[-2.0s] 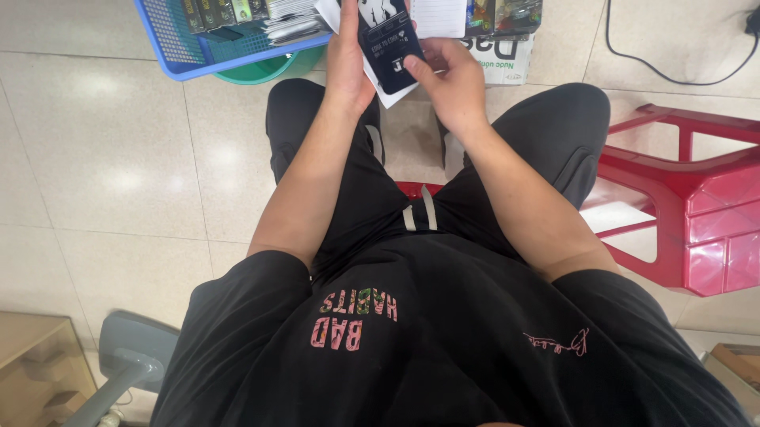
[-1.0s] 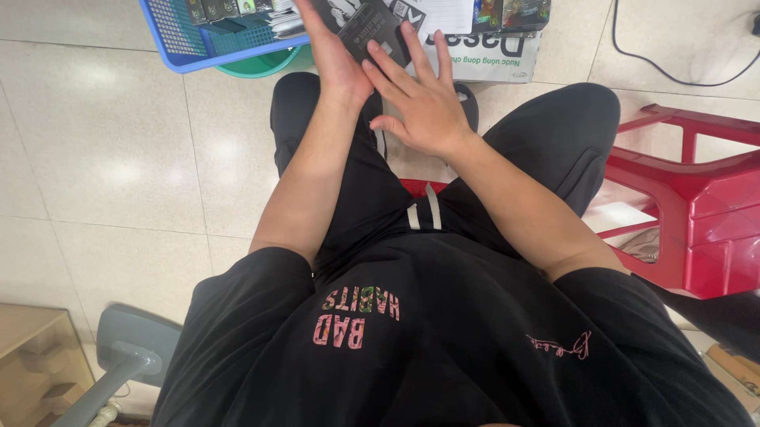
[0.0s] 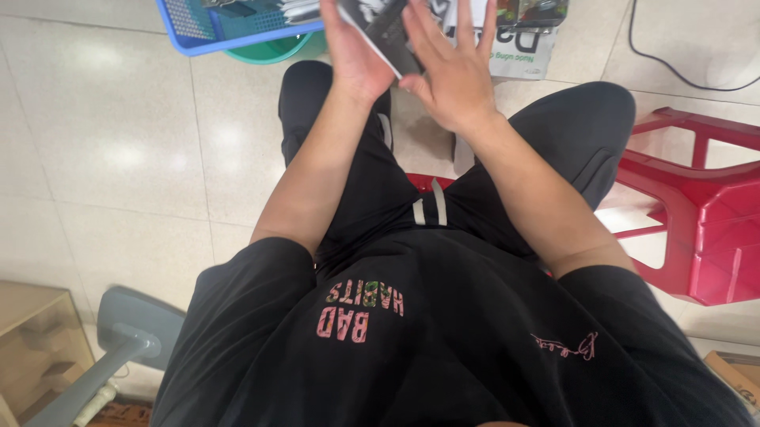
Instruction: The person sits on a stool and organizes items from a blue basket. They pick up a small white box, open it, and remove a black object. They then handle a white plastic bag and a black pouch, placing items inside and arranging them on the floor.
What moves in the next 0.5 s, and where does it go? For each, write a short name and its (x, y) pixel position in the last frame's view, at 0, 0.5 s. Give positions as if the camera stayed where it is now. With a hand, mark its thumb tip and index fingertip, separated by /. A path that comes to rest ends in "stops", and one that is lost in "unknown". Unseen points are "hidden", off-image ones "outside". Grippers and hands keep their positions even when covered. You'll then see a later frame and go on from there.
black screen protector: (386, 26) (424, 64)
white translucent sleeve: (370, 42) (421, 70)
left hand: outside (402, 3)/(412, 3)
right hand: (404, 96)/(407, 15) (411, 55)/outside

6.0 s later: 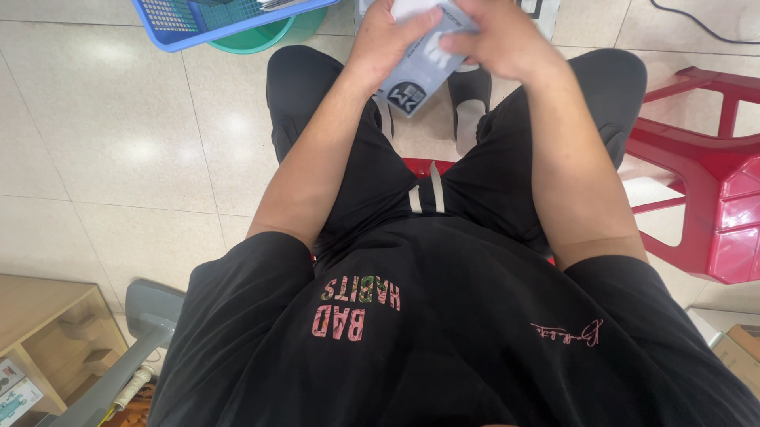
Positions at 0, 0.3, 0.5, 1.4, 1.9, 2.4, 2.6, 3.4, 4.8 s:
black screen protector: (423, 65) (434, 49) (440, 40) outside hidden hidden hidden hidden hidden
white translucent sleeve: (423, 50) (427, 31) (431, 29) (431, 41) (415, 33) outside outside outside outside
white translucent sleeve: hidden hidden hidden hidden hidden outside outside outside (571, 244)
low red plastic stool: (424, 168) (424, 168) (424, 168) (424, 168) (424, 168) (424, 168) (424, 168) (424, 168) (426, 185)
left hand: (439, 11)/(439, 4) (444, 10)/outside (451, 24)/(452, 13) (455, 34)/(456, 28) outside outside outside (408, 39)/(397, 45) (307, 234)/(297, 214)

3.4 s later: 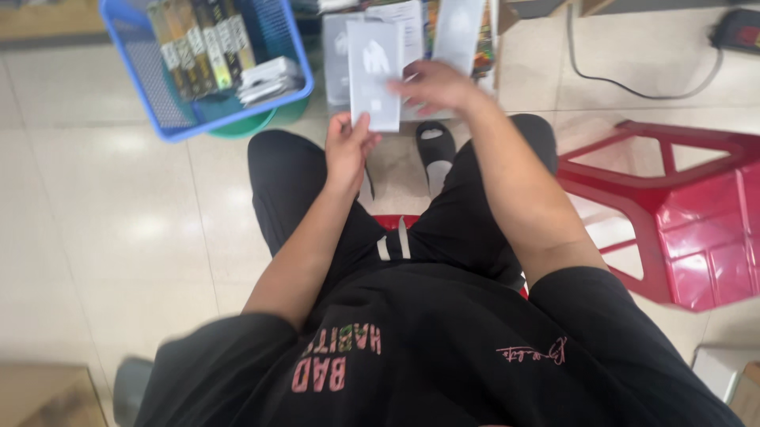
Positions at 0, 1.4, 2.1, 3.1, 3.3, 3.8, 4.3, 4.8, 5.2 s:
black screen protector: hidden hidden (400, 251) (477, 254) (412, 265) (355, 197) (312, 184) (338, 209) (343, 215)
white translucent sleeve: (375, 75) (536, 283) (396, 291) (394, 293) (393, 338) (373, 273) (363, 258) (376, 283) (369, 291)
low red plastic stool: (395, 222) (397, 236) (380, 258) stops
left hand: (366, 121)/(359, 125) (291, 292)/(282, 273) (407, 307)/(403, 306) (385, 267)/(432, 262) (369, 243)/(449, 264) (311, 181)/(379, 162) (240, 169)/(324, 144) (287, 193)/(367, 164) (301, 196)/(365, 171)
right hand: (392, 93)/(402, 87) (523, 279)/(531, 263) (390, 324)/(386, 297) (521, 223)/(550, 202) (430, 237)/(437, 207) (336, 335)/(343, 218) (347, 329)/(338, 228) (330, 310)/(319, 193) (345, 279)/(343, 187)

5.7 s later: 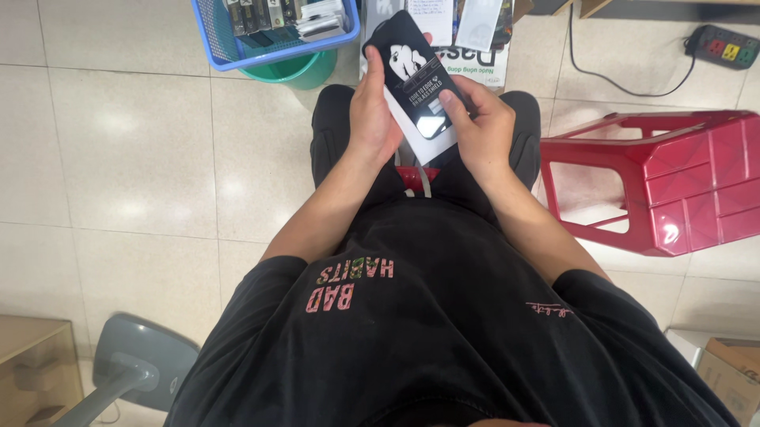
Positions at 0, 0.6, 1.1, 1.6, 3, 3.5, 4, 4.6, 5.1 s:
black screen protector: (414, 75) (414, 74) (402, 83) (411, 81) (506, 115) (506, 103) (498, 123) (474, 158) (466, 164)
white translucent sleeve: (418, 133) (404, 86) (432, 67) (440, 66) (421, 117) (419, 121) (418, 137) (426, 167) (426, 173)
left hand: (373, 54)/(409, 47) (355, 53)/(381, 37) (357, 48)/(406, 31) (382, 54)/(438, 44) (428, 122)/(426, 119) (423, 129)/(422, 117) (423, 147)/(421, 135) (433, 173)/(432, 160) (434, 178)/(435, 168)
right hand: (448, 101)/(454, 84) (446, 108)/(442, 99) (412, 153)/(406, 84) (409, 143)/(411, 65) (548, 117)/(551, 79) (546, 113)/(554, 121) (541, 130)/(548, 137) (512, 157)/(527, 165) (496, 167)/(513, 164)

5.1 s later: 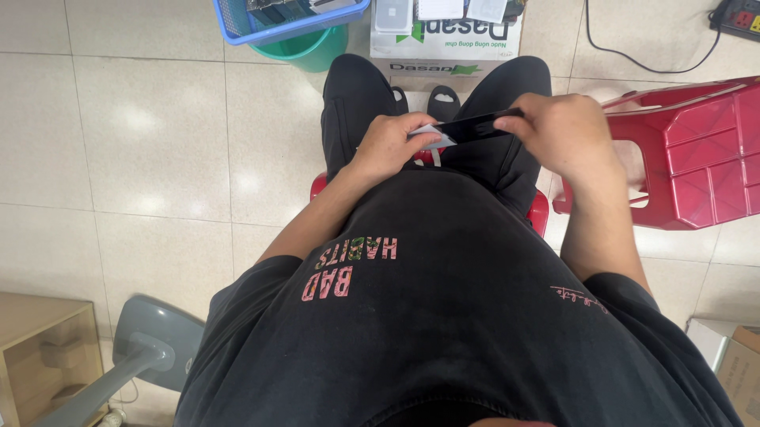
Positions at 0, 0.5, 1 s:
white translucent sleeve: (432, 136) (444, 122) (441, 130)
left hand: (440, 141)/(441, 132) (461, 112)/(464, 92) (446, 105)/(448, 95)
right hand: (503, 128)/(521, 125) (450, 150)/(482, 80) (459, 155)/(482, 92)

